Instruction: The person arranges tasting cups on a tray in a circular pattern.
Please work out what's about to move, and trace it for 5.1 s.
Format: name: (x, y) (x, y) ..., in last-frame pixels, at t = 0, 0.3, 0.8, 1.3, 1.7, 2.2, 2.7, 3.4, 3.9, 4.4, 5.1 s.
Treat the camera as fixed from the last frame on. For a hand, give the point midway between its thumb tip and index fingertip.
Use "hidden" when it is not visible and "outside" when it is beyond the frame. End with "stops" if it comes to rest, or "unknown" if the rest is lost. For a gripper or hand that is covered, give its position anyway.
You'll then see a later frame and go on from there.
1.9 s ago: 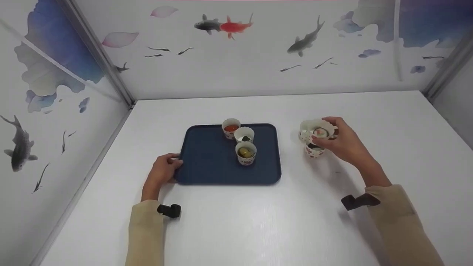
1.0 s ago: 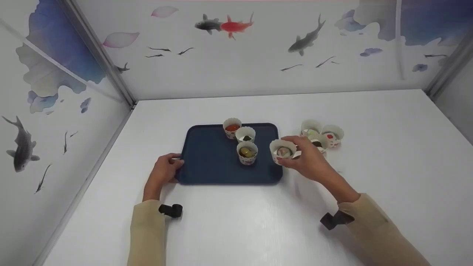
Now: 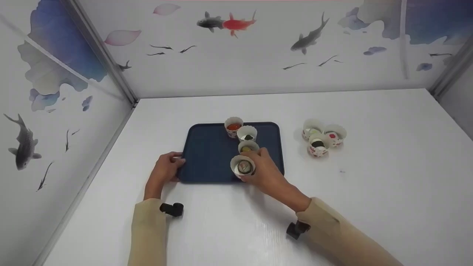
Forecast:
right hand: (244, 169) (242, 167) (243, 163) (245, 162) (260, 152) (288, 140) (311, 130) (335, 125) (341, 131) (339, 133) (337, 134)

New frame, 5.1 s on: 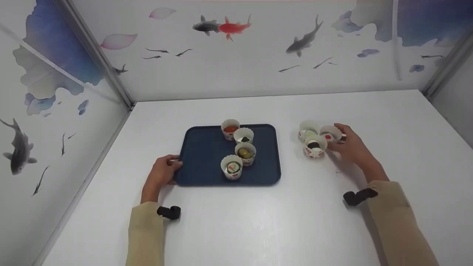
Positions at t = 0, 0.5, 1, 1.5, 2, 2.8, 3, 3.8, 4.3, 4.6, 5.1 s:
paper cup with red-centered sushi roll: (330, 136) (332, 135) (334, 130) (332, 127) (326, 125) (303, 131) (297, 132) (274, 140) (251, 142) (240, 144) (223, 144)
right hand: (333, 135) (335, 133) (337, 128) (334, 126) (328, 125) (307, 131) (300, 133) (277, 139) (254, 140) (243, 143) (225, 144)

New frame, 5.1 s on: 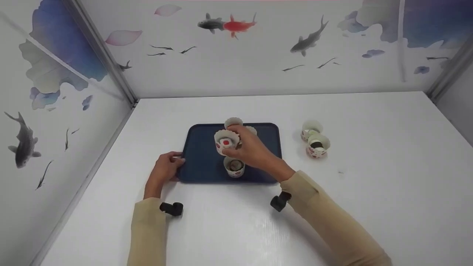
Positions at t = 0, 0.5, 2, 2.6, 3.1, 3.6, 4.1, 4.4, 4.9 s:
paper cup with red-centered sushi roll: (226, 142) (217, 148) (216, 158) stops
right hand: (228, 142) (219, 147) (219, 152) (240, 148) (268, 145) (289, 140) (309, 130) (314, 132) (317, 135)

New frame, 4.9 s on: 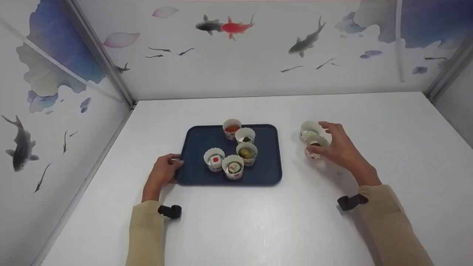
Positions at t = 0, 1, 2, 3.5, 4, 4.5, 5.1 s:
paper cup with seaweed-banded sushi: (316, 147) (317, 146) (306, 142) (301, 141) (293, 141) (280, 139) (256, 132)
right hand: (315, 137) (318, 140) (306, 142) (299, 140) (292, 141) (279, 139) (256, 131)

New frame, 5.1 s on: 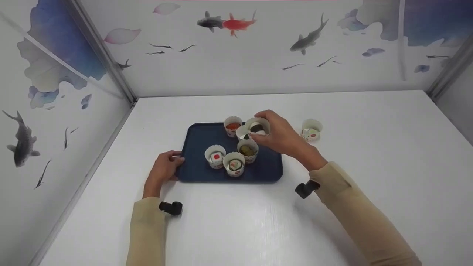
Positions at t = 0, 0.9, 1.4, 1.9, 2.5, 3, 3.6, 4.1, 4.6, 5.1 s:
paper cup with seaweed-banded sushi: (258, 129) (220, 125) (214, 128) (211, 136) (211, 139) stops
right hand: (257, 128) (220, 125) (215, 127) (212, 135) (213, 138) (213, 139) (218, 127) (235, 124) (256, 123) (271, 127)

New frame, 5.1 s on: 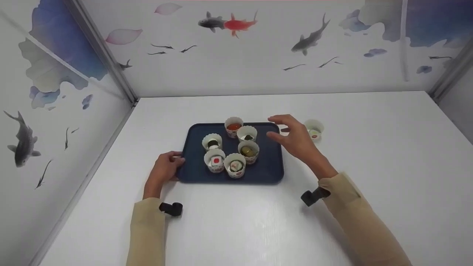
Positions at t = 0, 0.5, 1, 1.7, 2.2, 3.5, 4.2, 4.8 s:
paper cup with pale green sushi: (314, 130) (314, 130) (314, 130) (314, 130) (313, 131) (309, 128) (297, 124) (289, 126)
right hand: (272, 127) (292, 123) (305, 122) (312, 126) (315, 128) (309, 127) (297, 123) (290, 126)

